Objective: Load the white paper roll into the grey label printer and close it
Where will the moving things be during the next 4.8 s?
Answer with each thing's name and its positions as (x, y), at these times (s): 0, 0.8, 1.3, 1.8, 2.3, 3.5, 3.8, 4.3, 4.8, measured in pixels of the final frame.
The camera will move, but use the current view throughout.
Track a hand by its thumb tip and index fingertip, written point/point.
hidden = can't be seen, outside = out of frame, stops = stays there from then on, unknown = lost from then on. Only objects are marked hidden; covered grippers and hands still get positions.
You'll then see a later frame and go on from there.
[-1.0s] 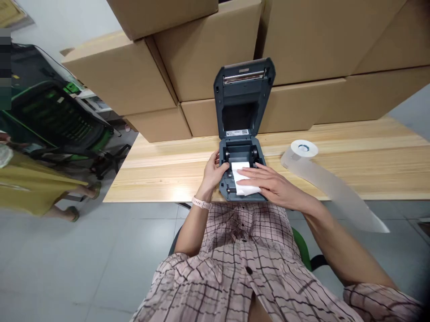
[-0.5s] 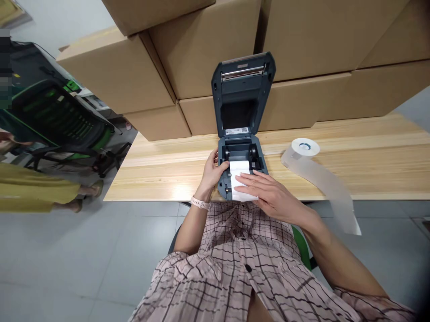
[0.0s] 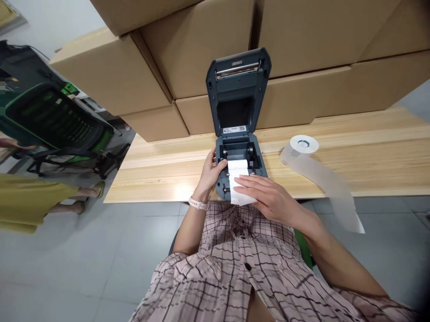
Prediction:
grey label printer with hinged lid: (237, 129) (237, 129) (237, 129) (241, 159) (239, 163) (239, 165) (239, 165) (243, 147) (241, 140)
small narrow white paper roll: (238, 167) (239, 167) (239, 168) (242, 191) (245, 206) (244, 206) (239, 167) stops
left hand: (227, 159)/(221, 147) (238, 174)/(217, 151) (242, 193)/(214, 166) (243, 200)/(207, 169) (231, 179)/(216, 160) (252, 208)/(248, 218) (204, 188)/(212, 188) (207, 150)/(211, 139) (227, 161)/(221, 146)
right hand: (250, 195)/(233, 190) (257, 207)/(243, 198) (297, 28)/(269, 39) (267, 157)/(246, 145) (257, 177)/(245, 166) (251, 177)/(237, 175) (253, 179)/(240, 174) (280, 136)/(276, 101) unknown

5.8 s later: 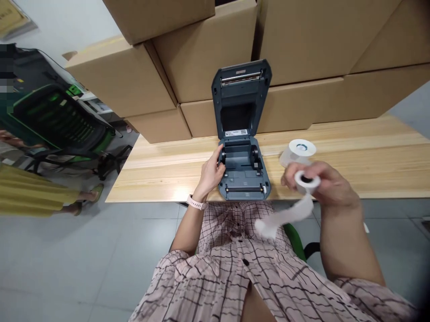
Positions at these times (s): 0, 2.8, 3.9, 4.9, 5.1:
small narrow white paper roll: (307, 182) hidden (264, 147) stops
large wide white paper roll: (301, 150) (239, 159) stops
left hand: (222, 166)/(225, 145) (223, 164)/(223, 146) (223, 162)/(223, 149) (237, 179)/(224, 156) (238, 180)/(219, 158)
right hand: (318, 184)/(292, 179) (234, 170)/(231, 158) (246, 197)/(234, 185) (245, 201)/(238, 191) (250, 196)/(243, 187)

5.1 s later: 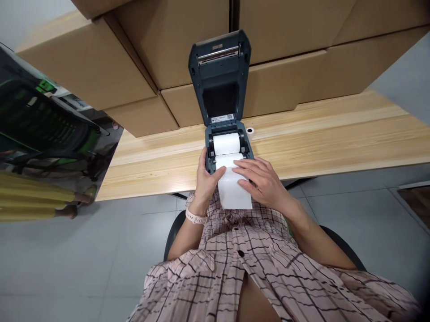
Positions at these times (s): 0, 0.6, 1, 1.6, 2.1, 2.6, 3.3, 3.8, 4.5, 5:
grey label printer with hinged lid: (224, 117) (225, 118) (229, 136) (230, 149) (230, 153) (228, 149) (230, 150) (230, 150) (231, 139) (226, 117)
large wide white paper roll: (226, 145) (226, 143) (226, 144) (236, 196) (236, 196) (236, 196) (235, 199) (236, 188) stops
left hand: (226, 166)/(206, 146) (229, 175)/(209, 158) (229, 181)/(203, 161) (219, 160)/(203, 147) (218, 164)/(201, 154) (218, 167)/(201, 154) (241, 196)/(242, 193) (202, 185)/(206, 178) (191, 163)/(199, 141) (215, 148)/(205, 132)
right hand: (238, 180)/(230, 173) (250, 12)/(234, 33) (261, 107)/(242, 98) (247, 167)/(241, 161) (250, 168)/(242, 165) (249, 160)/(242, 165) (238, 162)/(230, 162) (257, 167)/(249, 152) (264, 158)/(253, 122) (242, 49)/(239, 54)

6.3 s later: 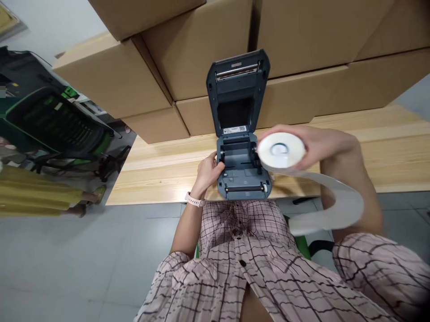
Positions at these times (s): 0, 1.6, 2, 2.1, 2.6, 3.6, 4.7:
large wide white paper roll: (281, 151) (297, 146) stops
left hand: (221, 164)/(224, 156) (223, 163)/(221, 153) (226, 162)/(218, 147) (226, 162)/(215, 143) (227, 161)/(216, 143) (227, 161)/(219, 144) (229, 159)/(221, 145)
right hand: (281, 171)/(258, 142) (246, 167)/(247, 166) (239, 166)/(234, 166) (240, 165)/(233, 165) (241, 175)/(232, 167) (234, 198)/(228, 181) (237, 200)/(231, 184)

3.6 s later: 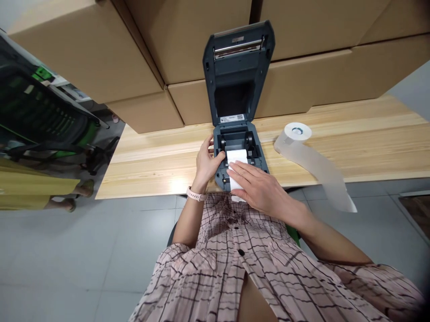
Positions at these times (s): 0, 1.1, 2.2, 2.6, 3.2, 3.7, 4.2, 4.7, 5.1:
grey label printer with hinged lid: (236, 116) (236, 116) (236, 116) (241, 134) (239, 153) (240, 153) (240, 153) (242, 149) (241, 131)
small narrow white paper roll: (237, 157) (238, 157) (238, 158) (238, 158) (238, 158) (245, 196) (245, 197) (238, 157) (238, 157)
left hand: (224, 152)/(215, 134) (226, 149)/(217, 135) (240, 176)/(210, 153) (229, 179)/(200, 155) (231, 167)/(212, 146) (240, 192)/(243, 210) (245, 193)/(243, 211) (205, 172)/(211, 151) (207, 139)/(208, 129)
right hand: (231, 189)/(225, 172) (234, 191)/(228, 175) (299, 2)/(265, 43) (279, 95)/(252, 101) (261, 170)/(244, 158) (260, 170)/(244, 156) (252, 169)/(238, 163) (283, 170)/(274, 138) (284, 90)/(276, 48)

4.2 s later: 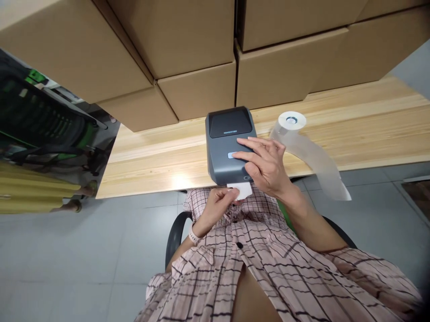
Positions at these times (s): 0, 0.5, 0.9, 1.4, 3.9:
grey label printer with hinged lid: (231, 147) (234, 142) (231, 124) (227, 109) (227, 109)
small narrow white paper roll: (240, 190) (260, 130) stops
large wide white paper roll: (290, 124) (290, 124) (290, 124) (290, 124) (287, 110)
left hand: (238, 186)/(238, 204) (197, 167)/(202, 145) (198, 133)/(199, 123) (219, 145)/(209, 130) (212, 146)/(204, 127)
right hand: (244, 161)/(230, 157) (274, 161)/(265, 129) (267, 77)/(259, 32) (254, 35)/(253, 16) (273, 137)/(257, 114)

